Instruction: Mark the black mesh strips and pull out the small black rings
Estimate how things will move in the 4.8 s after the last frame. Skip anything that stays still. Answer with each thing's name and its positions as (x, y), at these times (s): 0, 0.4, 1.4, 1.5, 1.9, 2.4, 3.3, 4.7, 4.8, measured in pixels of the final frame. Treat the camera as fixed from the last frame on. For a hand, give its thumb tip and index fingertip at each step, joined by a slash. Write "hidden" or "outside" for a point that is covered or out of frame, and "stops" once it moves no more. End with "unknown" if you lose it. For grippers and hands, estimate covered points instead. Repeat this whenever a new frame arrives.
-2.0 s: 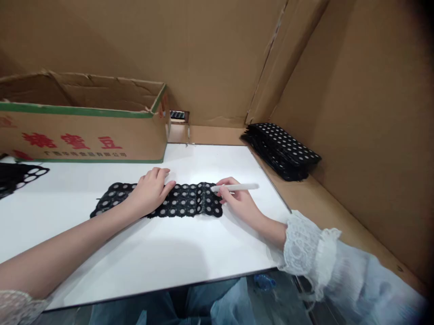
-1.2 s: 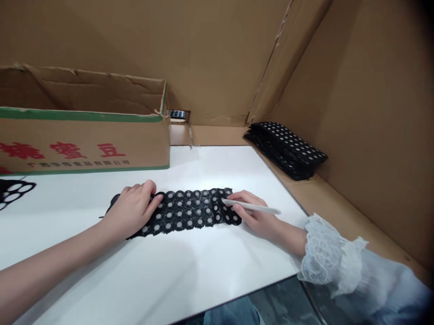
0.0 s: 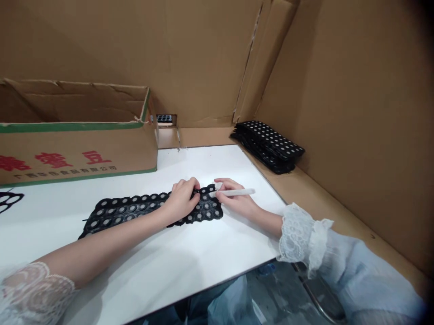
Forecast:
black mesh strip: (153, 207) (154, 205) (141, 211) (143, 210) (143, 210) (142, 209) stops
white marker pen: (233, 192) (232, 192) (224, 188) (221, 190) (217, 197) (216, 197) (210, 192) stops
left hand: (199, 193)/(200, 191) (200, 192)/(204, 192) (188, 190)/(189, 196) (189, 191)/(189, 197) (186, 197)/(186, 203) (185, 195)/(186, 201) (181, 191)/(183, 191) (184, 197)/(182, 197) (182, 196)/(180, 197)
right hand: (219, 193)/(223, 198) (218, 193)/(221, 197) (204, 187)/(209, 193) (204, 189)/(209, 194) (201, 196)/(205, 201) (199, 195)/(204, 199) (192, 190)/(199, 195) (195, 194)/(203, 197) (194, 195)/(203, 198)

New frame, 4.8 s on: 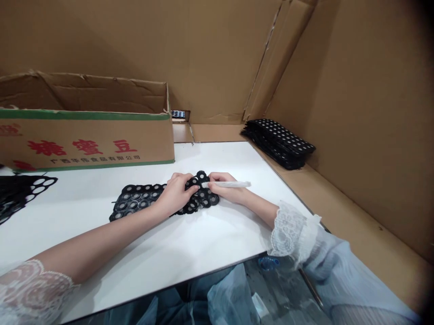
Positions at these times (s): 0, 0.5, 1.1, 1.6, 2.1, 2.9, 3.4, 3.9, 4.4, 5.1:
black mesh strip: (160, 193) (160, 193) (168, 207) (169, 209) (159, 194) (167, 209) (166, 212) (168, 208) (172, 207) (174, 202)
white marker pen: (226, 184) (217, 192) (229, 178) (229, 183) (221, 187) (228, 179) (224, 189) (224, 182) (231, 176) (239, 175)
left hand: (198, 186)/(196, 187) (198, 184)/(194, 188) (203, 187)/(199, 185) (202, 185)/(194, 189) (201, 181)/(200, 182) (204, 191)/(202, 191) (202, 192)/(199, 193) (201, 189)/(195, 190) (200, 172)/(201, 176) (178, 186)/(168, 191)
right hand: (210, 185)/(218, 188) (205, 184)/(208, 187) (212, 181)/(220, 184) (211, 183)/(220, 186) (207, 178)/(212, 181) (210, 183)/(219, 185) (207, 190)/(216, 191) (208, 183)/(216, 187) (211, 172)/(216, 181) (222, 167)/(228, 176)

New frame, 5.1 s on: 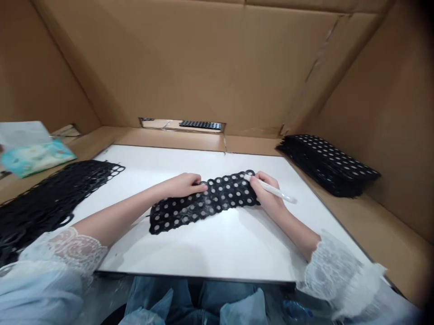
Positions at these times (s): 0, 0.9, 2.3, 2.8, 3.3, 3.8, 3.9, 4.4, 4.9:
black mesh strip: (202, 201) (184, 198) (182, 196) stops
white marker pen: (271, 189) (255, 194) (257, 197) (250, 201) (243, 199) (248, 199) (244, 202) (254, 193) (253, 197)
left hand: (208, 188)/(198, 191) (224, 185)/(222, 190) (225, 186)/(219, 192) (225, 187)/(220, 194) (224, 184)/(216, 191) (222, 186)/(218, 192) (222, 186)/(216, 193) (220, 185)/(215, 188) (227, 192)/(222, 195)
right hand: (253, 178)/(258, 187) (238, 184)/(242, 194) (237, 187)/(239, 196) (232, 189)/(237, 198) (231, 185)/(236, 192) (232, 188)/(234, 196) (229, 188)/(233, 195) (234, 187)/(239, 195) (234, 192)/(241, 199)

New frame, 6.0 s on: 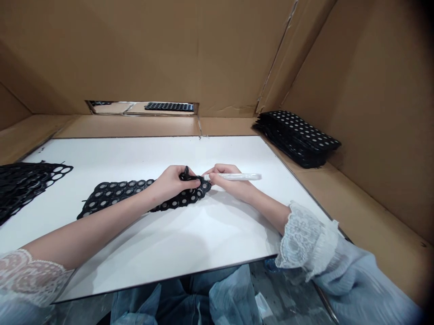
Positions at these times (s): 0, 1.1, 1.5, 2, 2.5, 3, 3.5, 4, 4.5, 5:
black mesh strip: (145, 190) (144, 190) (142, 189) (144, 190) (145, 189) (143, 189) (141, 191) (132, 191) stops
white marker pen: (233, 177) (220, 189) (230, 175) (231, 177) (223, 192) (249, 172) (225, 175) (221, 171) stops
left hand: (202, 183)/(197, 182) (202, 178)/(200, 179) (199, 175)/(194, 176) (201, 183)/(196, 184) (203, 182)/(197, 182) (202, 177)/(196, 178) (188, 164)/(185, 171) (184, 168)/(180, 162) (182, 165)/(182, 173) (172, 160)/(173, 164)
right hand: (211, 176)/(215, 183) (205, 176)/(208, 183) (207, 174)/(215, 182) (209, 177)/(218, 183) (205, 181)/(207, 187) (227, 160)/(230, 166) (231, 160)/(219, 156) (185, 168)/(189, 173) (190, 176)/(193, 178) (195, 171)/(198, 174)

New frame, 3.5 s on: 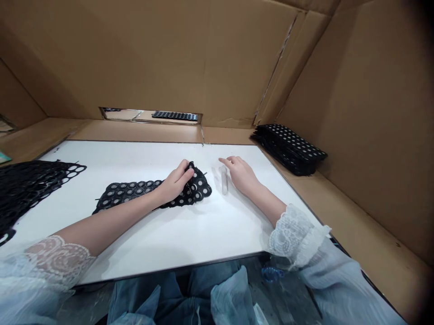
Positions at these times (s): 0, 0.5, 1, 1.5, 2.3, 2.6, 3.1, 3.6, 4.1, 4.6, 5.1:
left hand: (193, 169)/(190, 175) (189, 173)/(186, 166) (188, 169)/(187, 176) (180, 165)/(180, 168) (185, 173)/(187, 176) (176, 167)/(176, 167) (190, 184)/(190, 187) (187, 180)/(189, 183) (189, 185)/(191, 185) (189, 191)/(188, 189) (185, 184)/(189, 181)
right hand: (229, 167)/(219, 163) (191, 172)/(194, 176) (195, 179)/(197, 181) (198, 176)/(201, 178) (195, 183)/(196, 177) (194, 178)/(193, 181) (191, 183)/(196, 180) (191, 187)/(194, 183) (194, 191)/(198, 182) (193, 194)/(196, 182) (187, 185)/(198, 182)

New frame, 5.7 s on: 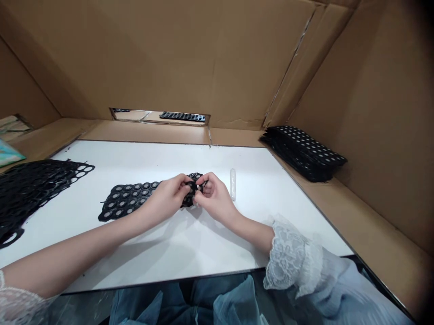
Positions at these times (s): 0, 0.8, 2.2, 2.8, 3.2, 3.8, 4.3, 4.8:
black mesh strip: (151, 194) (152, 196) (154, 196) (152, 194) (161, 194) (155, 196) stops
left hand: (190, 186)/(194, 188) (191, 194)/(192, 194) (191, 196)/(196, 192) (191, 184)/(193, 183) (182, 169)/(179, 178) (194, 186)/(195, 187) (200, 189)/(201, 189) (202, 201)/(203, 192)
right hand: (198, 194)/(199, 186) (196, 191)/(199, 186) (200, 198)/(204, 185) (198, 190)/(206, 185) (201, 187)/(210, 182) (200, 193)/(209, 181) (197, 190)/(207, 184) (200, 195)/(209, 187)

